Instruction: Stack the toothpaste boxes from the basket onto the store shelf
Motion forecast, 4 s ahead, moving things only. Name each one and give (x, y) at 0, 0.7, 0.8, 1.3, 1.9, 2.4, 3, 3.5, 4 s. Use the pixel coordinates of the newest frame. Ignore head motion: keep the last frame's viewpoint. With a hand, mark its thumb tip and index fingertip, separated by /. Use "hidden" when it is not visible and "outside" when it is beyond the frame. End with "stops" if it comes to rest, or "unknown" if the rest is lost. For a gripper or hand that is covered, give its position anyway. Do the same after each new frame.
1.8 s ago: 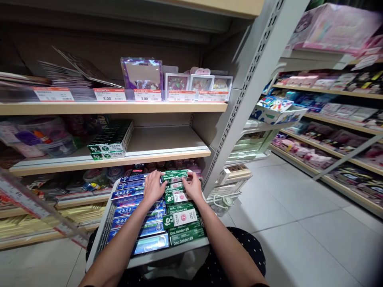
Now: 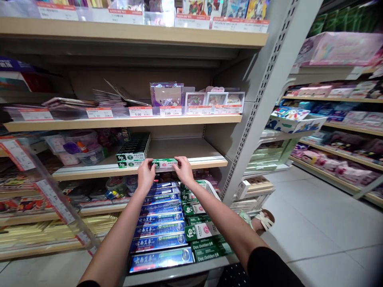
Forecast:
green and white toothpaste box: (202, 230) (202, 230) (202, 230) (202, 230) (200, 229) (199, 226) (190, 209) (165, 163) (163, 163)
left hand: (154, 164)/(154, 160) (154, 159)/(155, 155) (155, 159)/(155, 155) (156, 172)/(156, 164) (191, 243)/(187, 230) (190, 237)/(184, 224) (180, 217)/(173, 210) (155, 165)/(153, 161) (153, 164)/(152, 160)
right hand: (174, 163)/(173, 157) (172, 158)/(171, 153) (172, 158)/(171, 153) (184, 169)/(181, 164) (217, 234)/(214, 226) (217, 237)/(216, 226) (205, 211)/(204, 203) (176, 163)/(178, 159) (173, 162)/(175, 158)

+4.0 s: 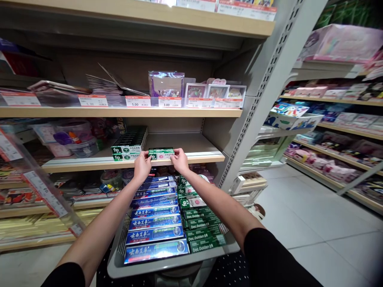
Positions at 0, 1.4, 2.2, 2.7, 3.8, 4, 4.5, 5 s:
green and white toothpaste box: (190, 181) (190, 181) (190, 181) (190, 179) (183, 172) (173, 163) (161, 158) (161, 154)
left hand: (151, 157)/(150, 152) (155, 157)/(151, 147) (183, 182)/(180, 174) (183, 184)/(181, 178) (173, 171)/(170, 169) (162, 163)/(158, 160) (152, 158)/(150, 155) (152, 155)/(151, 151)
right hand: (171, 155)/(173, 151) (173, 154)/(175, 148) (201, 180)/(204, 173) (198, 184)/(199, 177) (190, 173)/(195, 168) (180, 164)/(186, 159) (170, 158)/(174, 152) (170, 155)/(172, 151)

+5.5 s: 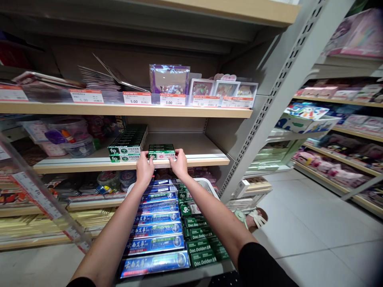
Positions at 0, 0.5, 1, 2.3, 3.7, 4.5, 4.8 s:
green and white toothpaste box: (193, 209) (193, 209) (193, 209) (195, 208) (162, 160) (161, 156) (162, 156)
left hand: (152, 157)/(150, 152) (154, 160)/(149, 151) (171, 188)/(174, 185) (190, 216)/(190, 205) (151, 161)/(149, 158) (150, 157)/(149, 152) (154, 161)/(151, 151)
right hand: (170, 157)/(174, 151) (171, 159)/(177, 149) (196, 180)/(197, 175) (207, 204)/(206, 199) (173, 161)/(174, 152) (171, 157)/(173, 151) (171, 158)/(176, 149)

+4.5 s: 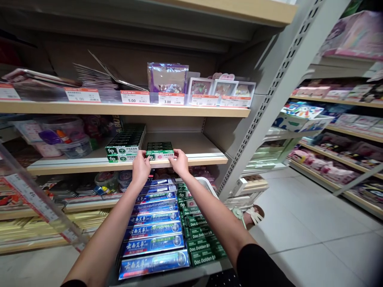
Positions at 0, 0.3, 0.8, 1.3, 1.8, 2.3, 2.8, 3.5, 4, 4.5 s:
green and white toothpaste box: hidden hidden (199, 210) (199, 215) (199, 212) (198, 206) (185, 189) (159, 160) (159, 156) (159, 156)
left hand: (149, 157)/(148, 152) (153, 161)/(149, 151) (191, 222)/(193, 207) (196, 225)/(199, 214) (190, 211)/(193, 206) (188, 211)/(189, 206) (175, 197)/(170, 185) (148, 160)/(146, 158) (148, 157)/(148, 154) (152, 160)/(148, 150)
right hand: (170, 157)/(172, 150) (170, 158)/(174, 149) (212, 230)/(203, 204) (211, 245)/(202, 218) (205, 224)/(204, 207) (206, 208)/(208, 196) (194, 192)/(199, 182) (168, 160)/(172, 154) (168, 156)/(172, 151) (168, 157)/(173, 147)

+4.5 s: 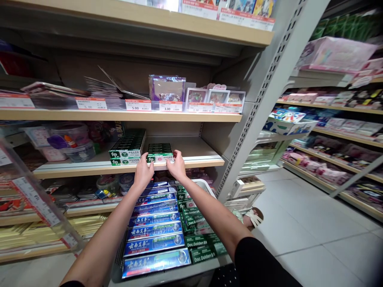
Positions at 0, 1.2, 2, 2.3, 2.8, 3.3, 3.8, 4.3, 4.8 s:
green and white toothpaste box: hidden (197, 214) (195, 209) (194, 210) (188, 198) (161, 162) (160, 161) (160, 160) (159, 157)
left hand: (153, 162)/(149, 153) (190, 230)/(196, 224) (186, 215)/(180, 208) (186, 215)/(180, 211) (178, 202)/(174, 197) (150, 165)/(148, 160) (150, 162)/(148, 158) (150, 161)/(150, 156) (146, 174)/(150, 165)
right hand: (168, 159)/(173, 150) (210, 224)/(205, 205) (208, 214)/(210, 201) (209, 216)/(211, 208) (199, 202)/(201, 195) (170, 164)/(175, 159) (169, 162)/(172, 156) (168, 160)/(172, 155) (177, 174)/(179, 165)

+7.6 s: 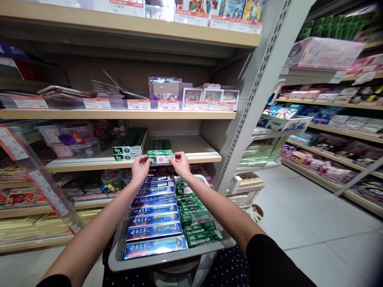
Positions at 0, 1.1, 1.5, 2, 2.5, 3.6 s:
left hand: (150, 158)/(148, 156) (151, 154)/(151, 150) (154, 155)/(151, 148) (156, 167)/(157, 159) (184, 207)/(190, 202) (188, 196)/(190, 189)
right hand: (170, 158)/(174, 155) (169, 153)/(172, 150) (168, 153)/(173, 147) (179, 162)/(181, 158) (195, 196)/(192, 188) (201, 189)/(201, 182)

